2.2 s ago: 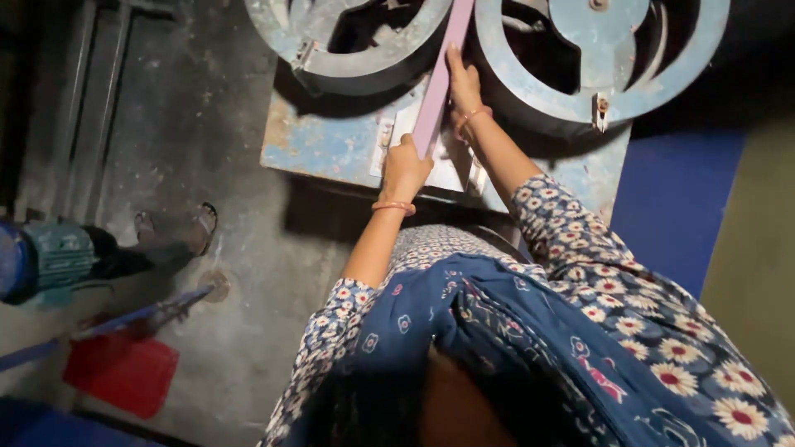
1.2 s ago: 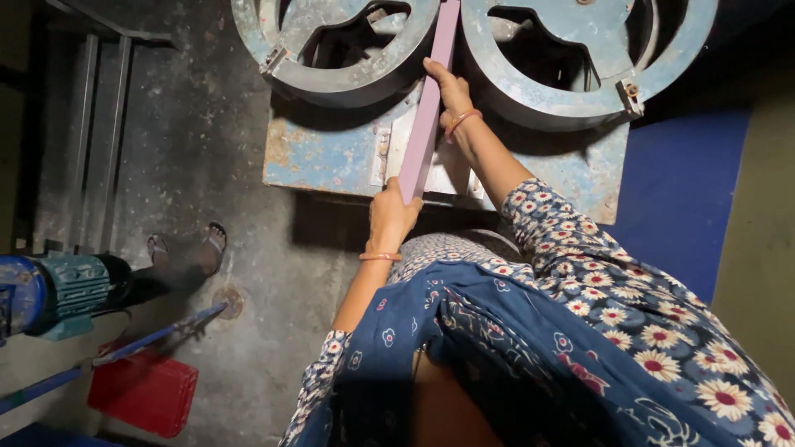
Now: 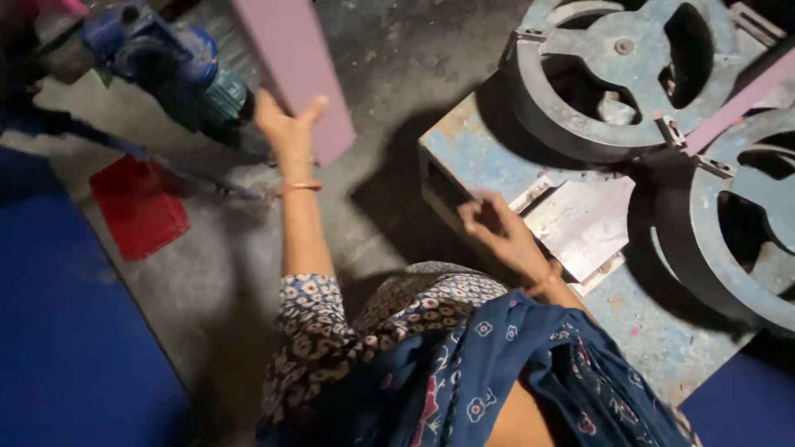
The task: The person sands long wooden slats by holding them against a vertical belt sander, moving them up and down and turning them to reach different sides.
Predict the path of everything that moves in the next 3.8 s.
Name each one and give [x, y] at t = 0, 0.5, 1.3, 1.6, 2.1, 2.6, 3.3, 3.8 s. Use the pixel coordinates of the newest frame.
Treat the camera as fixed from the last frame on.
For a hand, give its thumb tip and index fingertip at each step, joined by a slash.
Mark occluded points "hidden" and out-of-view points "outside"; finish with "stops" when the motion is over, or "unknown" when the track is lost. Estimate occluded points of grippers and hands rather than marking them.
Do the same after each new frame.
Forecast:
long pink bar: [288, 56] [174, 20] hidden hidden hidden hidden hidden hidden
long pink bar: [745, 99] [745, 99] [718, 171] [738, 135] [762, 106] [754, 103] [739, 113] [726, 128]
left hand: [323, 102]/[287, 81] [194, 53]/[158, 28] [642, 196]/[632, 171] [640, 180]/[633, 153] [627, 174]/[624, 153] [619, 180]/[616, 156] [602, 191]/[598, 169] [592, 203]/[587, 184]
right hand: [470, 230]/[474, 195] [548, 282]/[553, 269] [611, 354]/[618, 341] [610, 373]/[615, 361] [616, 354]/[621, 341] [614, 350]/[620, 337] [614, 345]/[620, 332] [619, 343]/[621, 331]

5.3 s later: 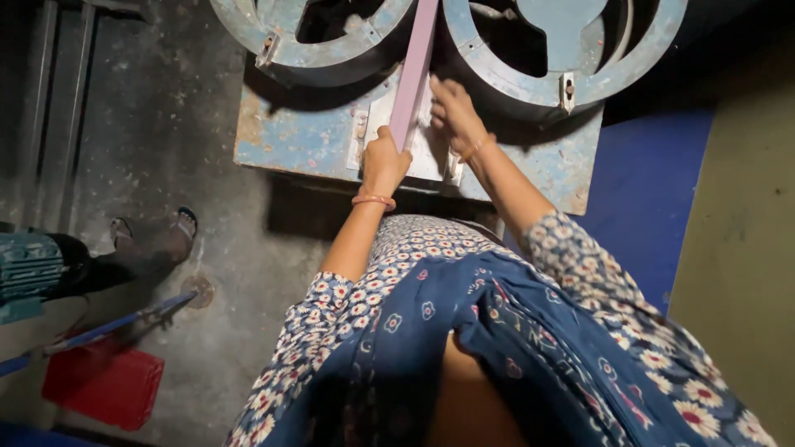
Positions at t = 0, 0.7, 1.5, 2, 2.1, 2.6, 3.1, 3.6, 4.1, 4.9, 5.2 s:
long pink bar: [415, 68] [413, 79] [412, 91] [323, 148] [263, 132] [90, 224] [2, 206] hidden hidden hidden hidden
long pink bar: hidden hidden hidden hidden hidden hidden hidden hidden hidden [441, 72] [444, 34]
left hand: [405, 152]/[386, 138] [400, 171]/[381, 158] [397, 197]/[376, 182] [357, 245]/[320, 195] [327, 241]/[292, 190] [113, 252]/[57, 203] outside [191, 142]/[130, 119] [412, 176]/[379, 140] [447, 99]/[415, 82] [459, 64]/[424, 51]
right hand: [433, 82]/[434, 85] [416, 21]/[412, 28] [415, 40]/[408, 49] [303, 101]/[319, 69] [235, 119]/[267, 52] [392, 157]/[398, 120] [456, 132]/[479, 117] [431, 157]/[444, 129] [517, 212]/[544, 201] [522, 215]/[538, 188] [522, 215]/[536, 189]

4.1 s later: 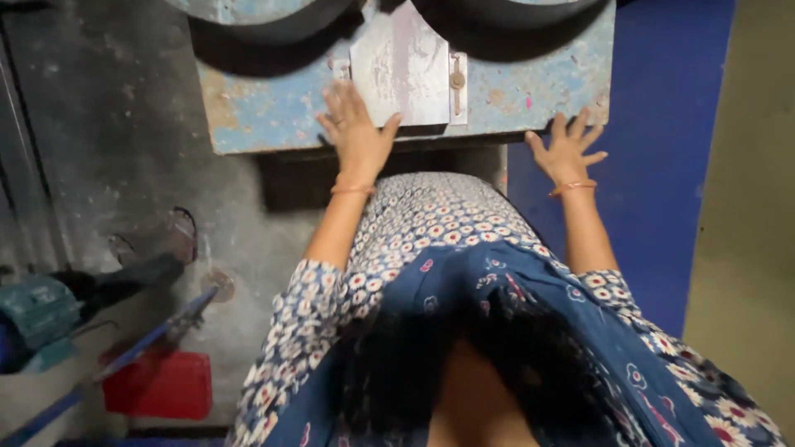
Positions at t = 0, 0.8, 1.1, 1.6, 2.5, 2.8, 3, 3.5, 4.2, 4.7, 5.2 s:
long pink bar: hidden outside outside outside outside outside outside [415, 6] outside outside [414, 9]
left hand: [402, 124]/[355, 90] [423, 20]/[380, 4] outside outside [427, 16]/[415, 8] [428, 30]/[421, 19] [433, 37]/[423, 24] [432, 54]/[421, 43] [430, 73]/[416, 59] [428, 85]/[410, 69] [430, 101]/[414, 80]
right hand: [529, 135]/[559, 115] [535, 138]/[551, 102] [536, 138]/[548, 103] [531, 140]/[544, 107] [459, 19]/[451, 13] outside outside outside outside outside [396, 9]/[396, 4]

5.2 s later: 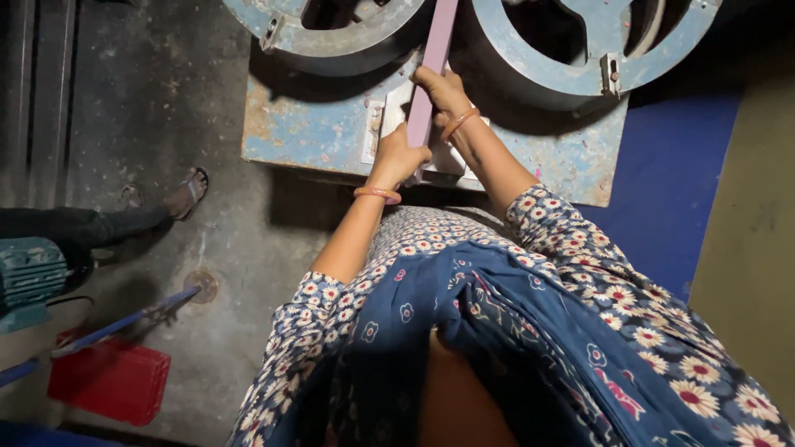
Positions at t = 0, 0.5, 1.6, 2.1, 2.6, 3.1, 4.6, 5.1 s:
long pink bar: [430, 77] [427, 89] [273, 145] [68, 282] hidden hidden hidden hidden
left hand: [428, 153]/[418, 134] [422, 172]/[413, 149] [332, 240]/[306, 190] [126, 261]/[93, 232] unknown
right hand: [415, 74]/[416, 70] [411, 91]/[412, 93] [266, 204]/[282, 112] [355, 198]/[343, 158] [406, 112]/[430, 72] [386, 125]/[414, 89] [469, 188]/[468, 157] [469, 185]/[467, 157]

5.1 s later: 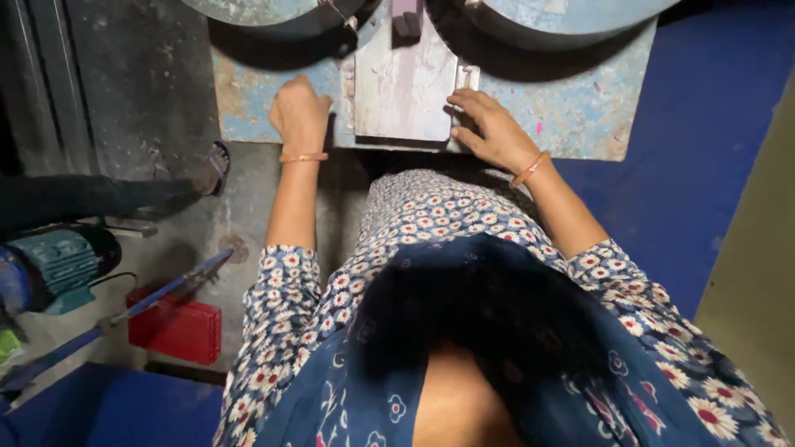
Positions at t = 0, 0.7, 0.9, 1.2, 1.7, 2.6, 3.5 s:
long pink bar: [405, 15] [405, 15] [405, 15] outside outside outside [390, 17]
left hand: [325, 104]/[306, 89] [342, 86]/[333, 82] [392, 32]/[385, 29] outside [409, 7]/outside [411, 61]/[382, 46] [405, 95]/[380, 82]
right hand: [454, 134]/[450, 100] [459, 127]/[457, 94] [449, 120]/[449, 86] [453, 102]/[455, 72] outside outside [378, 18]/[397, 1]

